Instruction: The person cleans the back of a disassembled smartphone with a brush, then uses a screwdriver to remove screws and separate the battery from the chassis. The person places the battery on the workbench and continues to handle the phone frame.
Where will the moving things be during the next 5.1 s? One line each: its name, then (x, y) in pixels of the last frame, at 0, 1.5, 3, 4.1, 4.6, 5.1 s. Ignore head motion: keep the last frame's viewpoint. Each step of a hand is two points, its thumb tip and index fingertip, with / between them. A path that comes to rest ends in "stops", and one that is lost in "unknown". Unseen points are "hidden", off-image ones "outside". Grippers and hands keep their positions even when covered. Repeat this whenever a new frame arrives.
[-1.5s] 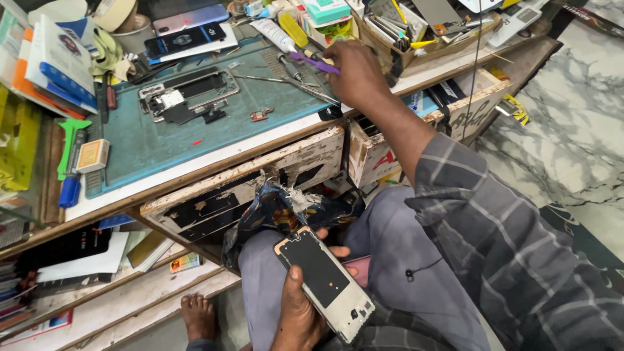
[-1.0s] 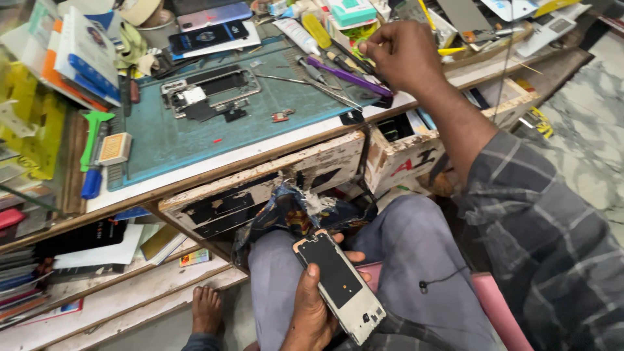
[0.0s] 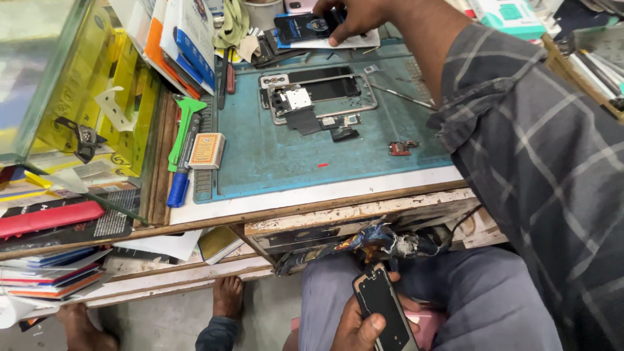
phone chassis with battery: (385, 314) outside outside outside outside outside
black phone screen with blue logo: (312, 25) (556, 331) (499, 346) (496, 345) outside outside
left hand: (377, 317)/(391, 276) outside/(468, 334) outside/(464, 333) outside/(437, 309) (402, 349)/(430, 308) outside/(400, 302)
right hand: (326, 46)/(313, 8) outside/(526, 281) outside/(487, 297) outside/(479, 296) outside/(484, 298) outside/(468, 334)

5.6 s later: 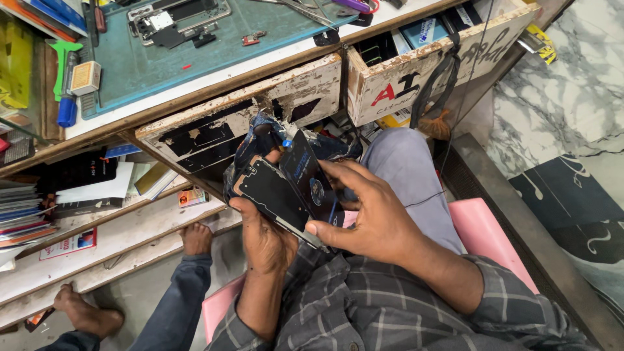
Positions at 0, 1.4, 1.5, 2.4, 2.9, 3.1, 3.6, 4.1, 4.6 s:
phone chassis with battery: (281, 204) (279, 201) (277, 204) hidden hidden hidden hidden (275, 217) (279, 213)
black phone screen with blue logo: (312, 183) (306, 190) (304, 193) (297, 204) (294, 204) (291, 205) (292, 209) (278, 207) (279, 204)
left hand: (229, 200)/(258, 161) (254, 199)/(276, 159) (258, 197)/(280, 159) (273, 213)/(286, 161) (295, 206)/(288, 164) (294, 199)/(281, 168) (292, 192)/(277, 168) (234, 187)/(253, 179) (231, 187)/(256, 181)
right hand: (310, 230)/(318, 161) (309, 233)/(315, 167) (309, 235)/(312, 172) (307, 249)/(299, 184) (306, 247)/(294, 184) (305, 242)/(291, 189) (306, 245)/(287, 203) (310, 237)/(288, 198) (320, 225)/(290, 201)

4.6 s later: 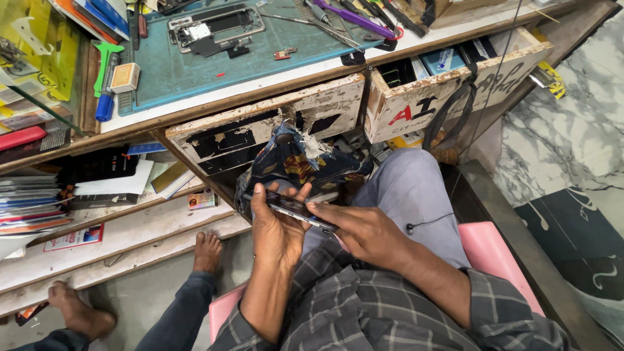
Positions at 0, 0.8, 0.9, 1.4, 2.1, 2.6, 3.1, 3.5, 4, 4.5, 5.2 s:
phone chassis with battery: (299, 216) (314, 216) (315, 222) (314, 205) (314, 199) (315, 200) (313, 198) (309, 198) (319, 191) (321, 203) (317, 200)
black phone screen with blue logo: (299, 208) (311, 208) (312, 212) (314, 196) hidden hidden hidden hidden hidden hidden hidden
left hand: (256, 188)/(278, 185) (253, 193)/(261, 161) (254, 196)/(262, 169) (254, 188)/(262, 181) (264, 182)/(265, 187) (263, 183)/(269, 185) (280, 184)/(282, 178) (277, 185)/(276, 178) (257, 198)/(265, 159) (281, 201)/(278, 183) (273, 190)/(273, 176)
right hand: (338, 232)/(313, 205) (366, 235)/(340, 205) (366, 242)/(342, 210) (357, 229)/(342, 210) (354, 212)/(338, 205) (353, 208)/(338, 205) (353, 209)/(337, 204) (348, 221)/(335, 204) (358, 206)/(344, 181) (359, 208)/(337, 187) (356, 202)/(332, 193)

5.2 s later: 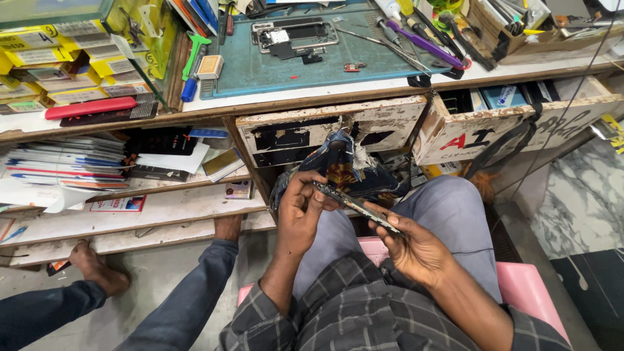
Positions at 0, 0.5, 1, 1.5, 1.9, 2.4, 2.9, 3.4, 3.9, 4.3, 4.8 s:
phone chassis with battery: (358, 209) (355, 207) (357, 210) (357, 217) (355, 216) (364, 208) (370, 210) (369, 209) (376, 206) (376, 206) (382, 219)
left hand: (323, 191)/(322, 179) (319, 193)/(320, 175) (335, 201)/(325, 174) (333, 207)/(323, 195) (334, 205)/(323, 195) (338, 221)/(313, 156) (340, 199)/(347, 195) (340, 198)/(345, 195) (346, 199)/(353, 195) (346, 199)/(353, 194) (351, 206)/(352, 185)
right hand: (395, 218)/(371, 206) (390, 219)/(369, 205) (394, 222)/(370, 205) (396, 223)/(367, 212) (394, 223)/(363, 218) (400, 229)/(381, 195) (396, 234)/(396, 193) (394, 230)/(404, 178) (397, 221)/(408, 179) (398, 214)/(396, 200) (401, 221)/(400, 210)

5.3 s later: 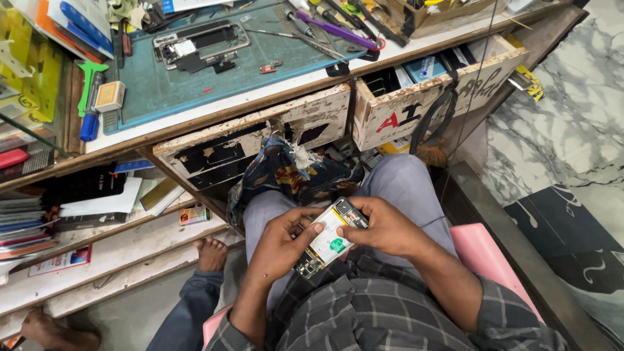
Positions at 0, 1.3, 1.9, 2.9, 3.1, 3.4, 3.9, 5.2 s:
phone chassis with battery: (327, 239) (325, 244) (327, 246) (324, 235) (326, 235) (329, 237) (397, 173) (359, 236)
left hand: (321, 228)/(323, 214) (326, 230)/(326, 231) (326, 228)/(331, 231) (319, 220)/(324, 216) (320, 221)/(323, 217) (319, 221)/(323, 224) (297, 215)/(295, 208) (297, 225)/(291, 219)
right hand: (338, 232)/(333, 226) (335, 237)/(331, 230) (335, 234)/(328, 225) (337, 228)/(328, 207) (336, 229)/(328, 214) (335, 229)/(331, 224) (421, 169)/(417, 151) (382, 237)/(386, 223)

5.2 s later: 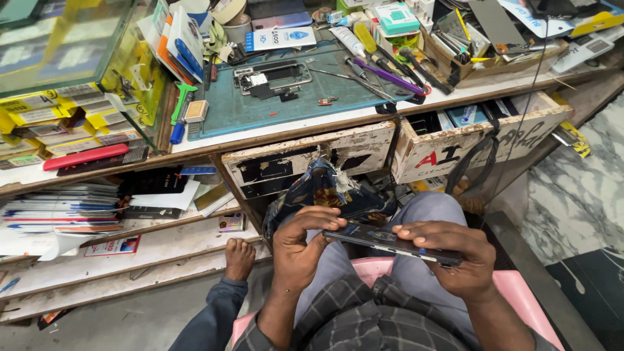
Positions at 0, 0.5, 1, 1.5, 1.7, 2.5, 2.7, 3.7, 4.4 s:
phone chassis with battery: (392, 251) (378, 248) (383, 248) (393, 245) (389, 245) (367, 247) (369, 240) hidden hidden
black phone screen with blue logo: (390, 240) (378, 237) (383, 235) (390, 235) (388, 236) (368, 234) (370, 229) (345, 233) (333, 234)
left hand: (338, 235)/(334, 228) (330, 225)/(327, 212) (333, 224)/(327, 202) (342, 239)/(344, 230) (339, 236)/(340, 231) (327, 226)/(323, 201) (326, 221)/(342, 195) (365, 241)/(323, 202) (363, 241)/(327, 210)
right hand: (412, 255)/(417, 242) (411, 259)/(407, 242) (409, 249)/(411, 238) (412, 245)/(416, 235) (412, 246)/(411, 234) (402, 252)/(397, 239) (397, 245)/(396, 233) (383, 287)/(371, 234) (339, 248)/(336, 228)

